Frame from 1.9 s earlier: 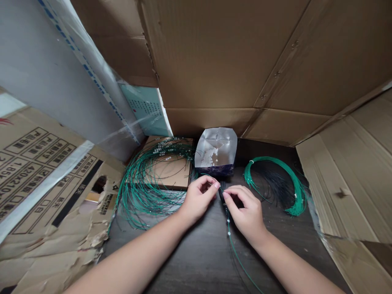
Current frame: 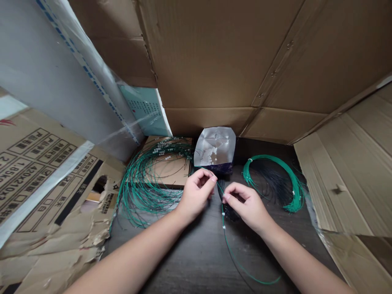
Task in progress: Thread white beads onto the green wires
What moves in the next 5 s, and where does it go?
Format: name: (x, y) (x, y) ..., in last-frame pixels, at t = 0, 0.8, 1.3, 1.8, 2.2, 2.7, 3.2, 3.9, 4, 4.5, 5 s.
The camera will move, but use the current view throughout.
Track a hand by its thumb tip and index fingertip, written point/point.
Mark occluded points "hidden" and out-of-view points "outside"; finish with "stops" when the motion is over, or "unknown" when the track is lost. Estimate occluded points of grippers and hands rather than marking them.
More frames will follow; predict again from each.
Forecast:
beaded green and black wire pair: (224, 229) (217, 207) (213, 204) (212, 203) (216, 200) (225, 191) (226, 191) (229, 193) stops
left hand: (220, 175)/(213, 181) (233, 192)/(227, 196) (229, 192)/(225, 202) (228, 193)/(228, 203) (229, 197)/(232, 204) (233, 195)/(231, 201) (230, 194)/(228, 203) (228, 197)/(232, 204) stops
right hand: (222, 194)/(224, 201) (227, 186)/(227, 191) (229, 199)/(230, 196) (228, 193)/(229, 196) (227, 191)/(228, 189) (250, 176)/(248, 176) (254, 176)/(251, 176) (249, 179)/(248, 178) (249, 181)/(248, 178) (247, 179)/(246, 182) (245, 182)/(244, 188)

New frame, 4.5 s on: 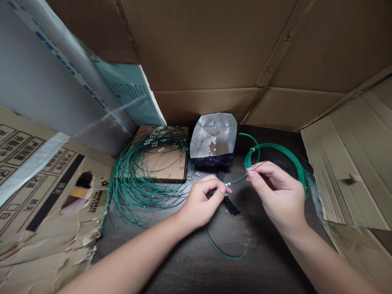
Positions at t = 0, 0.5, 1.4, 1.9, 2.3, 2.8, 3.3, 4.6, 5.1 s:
beaded green and black wire pair: (228, 185) (229, 187) (230, 186) (227, 182) (227, 180) (228, 180) (226, 179) (210, 240) (210, 250)
left hand: (226, 187)/(230, 196) (228, 189)/(231, 196) (228, 191)/(232, 196) (223, 187)/(227, 194) (223, 185)/(224, 194) (223, 183)/(223, 194) (222, 182)/(224, 186) (226, 186)/(228, 186) (227, 188)/(230, 188)
right hand: (249, 172)/(248, 176) (246, 176)/(245, 182) (239, 179)/(236, 184) (255, 169)/(250, 172) (260, 169)/(256, 171) (270, 168)/(265, 172) (269, 167)/(264, 170) (246, 173)/(237, 174) (239, 176)/(233, 183)

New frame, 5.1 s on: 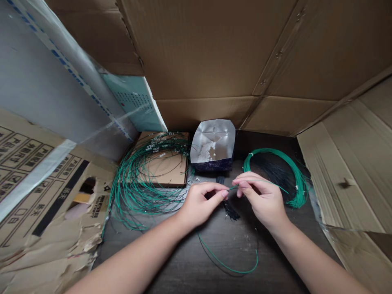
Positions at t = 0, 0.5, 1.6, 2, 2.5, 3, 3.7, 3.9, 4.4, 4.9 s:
beaded green and black wire pair: (211, 255) (211, 259) (201, 256) (177, 218) (136, 178) hidden hidden hidden hidden hidden
bundle of green wires: (277, 152) (277, 152) (277, 152) (277, 152) (277, 152) (277, 152) (276, 152) (261, 148) (253, 154) (254, 154)
left hand: (227, 192)/(230, 193) (230, 191)/(229, 196) (232, 192)/(229, 198) (202, 155)/(199, 161) (158, 130)/(155, 130) (250, 196)/(248, 189) (238, 191)/(243, 187) (237, 190)/(242, 181) (242, 194)/(246, 181) (242, 195)/(246, 181)
right hand: (238, 181)/(233, 187) (235, 186)/(227, 186) (233, 187)/(230, 188) (247, 176)/(241, 174) (247, 174)/(242, 173) (256, 183)/(253, 188) (243, 164)/(245, 169) (245, 172)/(246, 176) (253, 193)/(253, 198) (254, 192)/(256, 199)

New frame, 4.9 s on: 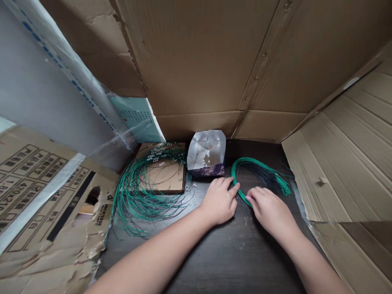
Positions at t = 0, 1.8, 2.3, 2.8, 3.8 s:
single green wire: hidden (254, 216) (254, 221) (255, 227) (189, 216)
left hand: (236, 198)/(239, 185) (237, 201)/(243, 188) (236, 201)/(242, 187) (240, 182)/(254, 195) (216, 205)/(223, 202)
right hand: (247, 195)/(249, 202) (263, 230)/(277, 246) unknown

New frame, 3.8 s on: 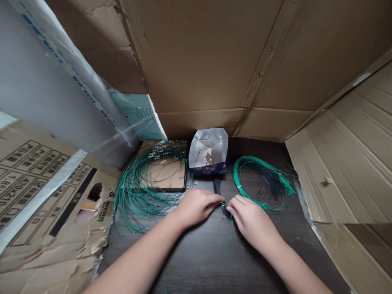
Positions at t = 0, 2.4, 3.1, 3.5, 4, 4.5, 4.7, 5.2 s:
single green wire: (190, 214) (184, 220) (183, 222) (182, 221) (182, 222) (181, 222) (185, 220) (187, 233)
single black wire: hidden hidden (225, 211) (235, 228) (216, 231) (190, 234) (184, 226) (185, 235)
left hand: (217, 203)/(224, 200) (218, 203)/(224, 201) (219, 203)/(224, 200) (219, 203)/(225, 201) (220, 204)/(224, 201) (222, 200)/(223, 200) (221, 191)/(222, 206) (221, 193)/(222, 206)
right hand: (229, 206)/(230, 212) (223, 228)/(217, 231) (231, 221)/(237, 237) (247, 266)/(259, 278) unknown

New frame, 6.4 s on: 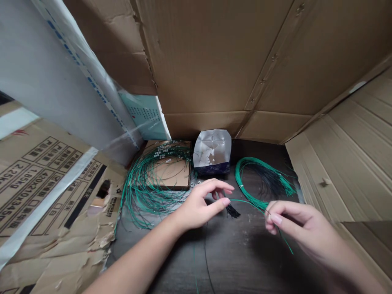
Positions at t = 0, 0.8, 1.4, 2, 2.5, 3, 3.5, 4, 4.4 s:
single green wire: (236, 200) (234, 196) (255, 226) (233, 224) (247, 240) (247, 228) (243, 225) (243, 224) (241, 227)
single black wire: (205, 229) (213, 207) (251, 223) (233, 223) (238, 236) (240, 221) (240, 223) (238, 223) (234, 221)
left hand: (230, 199)/(232, 193) (224, 199)/(222, 193) (209, 171)/(211, 193) (224, 187)/(228, 219) (235, 206)/(233, 237) (212, 197)/(227, 193) (218, 199)/(224, 193) (220, 184)/(219, 182) (222, 184)/(218, 189)
right hand: (266, 216)/(270, 231) (261, 209)/(262, 220) (304, 275)/(315, 293) (228, 207)/(221, 200) (206, 205)/(207, 207) (230, 208)/(232, 215) (215, 210)/(216, 218) (222, 190)/(226, 198) (221, 185)/(224, 190)

